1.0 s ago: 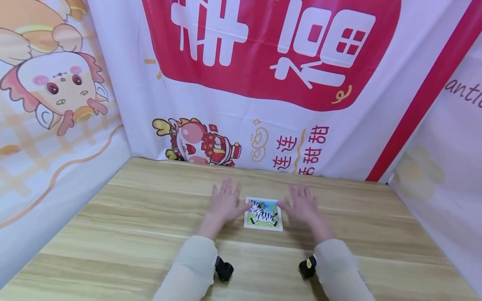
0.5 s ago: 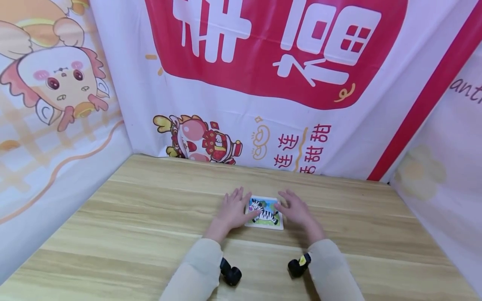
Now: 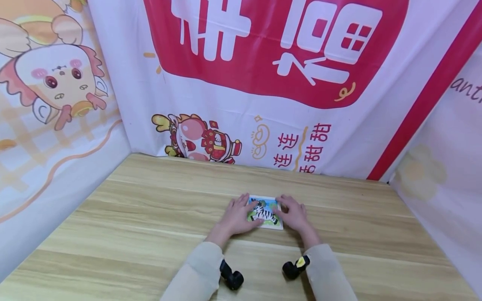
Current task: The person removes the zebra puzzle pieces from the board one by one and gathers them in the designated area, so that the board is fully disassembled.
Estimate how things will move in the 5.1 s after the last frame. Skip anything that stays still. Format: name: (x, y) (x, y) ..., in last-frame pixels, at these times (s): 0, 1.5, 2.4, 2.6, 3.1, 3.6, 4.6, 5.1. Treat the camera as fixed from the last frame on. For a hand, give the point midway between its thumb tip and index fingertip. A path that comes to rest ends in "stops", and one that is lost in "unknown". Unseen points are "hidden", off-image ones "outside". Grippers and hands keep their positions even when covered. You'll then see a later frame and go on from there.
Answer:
light blue and green puzzle piece: (273, 203) (273, 203) (272, 203) (273, 203) (274, 203) (274, 201) (288, 197) (315, 200)
right hand: (270, 203) (270, 204) (270, 203) (270, 203) (271, 202) (272, 201) (288, 197) (314, 200)

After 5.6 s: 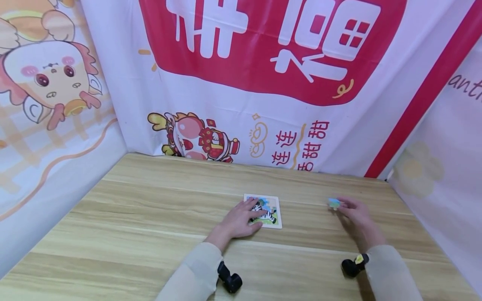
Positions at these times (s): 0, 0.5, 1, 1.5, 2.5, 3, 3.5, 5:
right hand: (333, 202) (337, 205) (338, 205) (334, 200) (277, 193) (267, 197) (263, 201) (261, 200)

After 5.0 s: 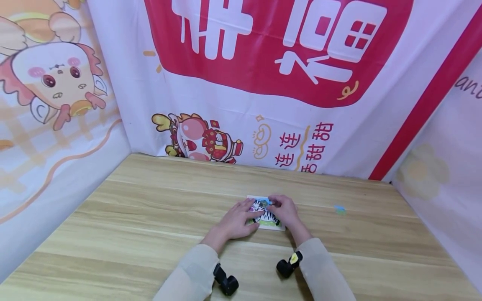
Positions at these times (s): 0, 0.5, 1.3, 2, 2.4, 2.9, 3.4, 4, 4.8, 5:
blue puzzle piece with dark mane: (266, 202) (266, 202) (278, 195) (314, 194) (327, 198) (323, 204) stops
right hand: (264, 201) (264, 201) (278, 194) (313, 194) (324, 198) (323, 204) (322, 207) (321, 204) (310, 194) (299, 193)

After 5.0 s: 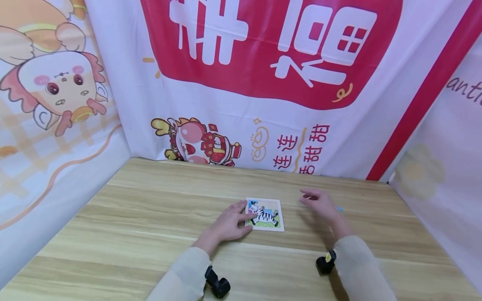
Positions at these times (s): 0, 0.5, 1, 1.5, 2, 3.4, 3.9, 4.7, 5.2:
blue puzzle piece with zebra head: (253, 205) (253, 205) (253, 205) (253, 205) (253, 205) (252, 203) (255, 202) (282, 194) (299, 196)
right hand: (296, 194) (270, 194) (259, 198) (254, 204) (253, 206) (251, 202) (254, 201) (281, 193) (298, 196)

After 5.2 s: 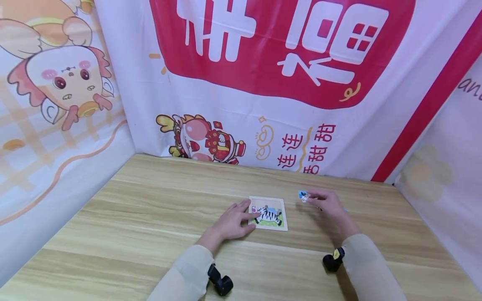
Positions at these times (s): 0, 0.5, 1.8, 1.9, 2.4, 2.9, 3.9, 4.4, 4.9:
right hand: (303, 195) (307, 202) (306, 200) (306, 200) (294, 201) (279, 209) stops

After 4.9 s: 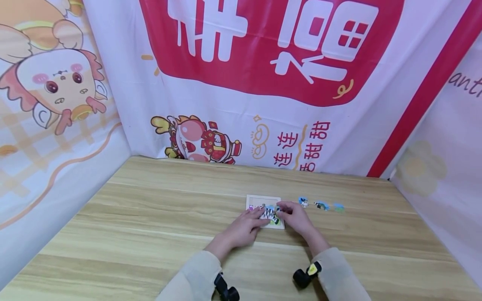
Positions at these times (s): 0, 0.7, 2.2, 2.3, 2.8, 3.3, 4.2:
puzzle piece with striped zebra rump: (275, 209) (289, 201) (339, 217) (341, 218) (343, 223) stops
right hand: (273, 207) (288, 200) (339, 215) (340, 216) (342, 221) (341, 222) (337, 211)

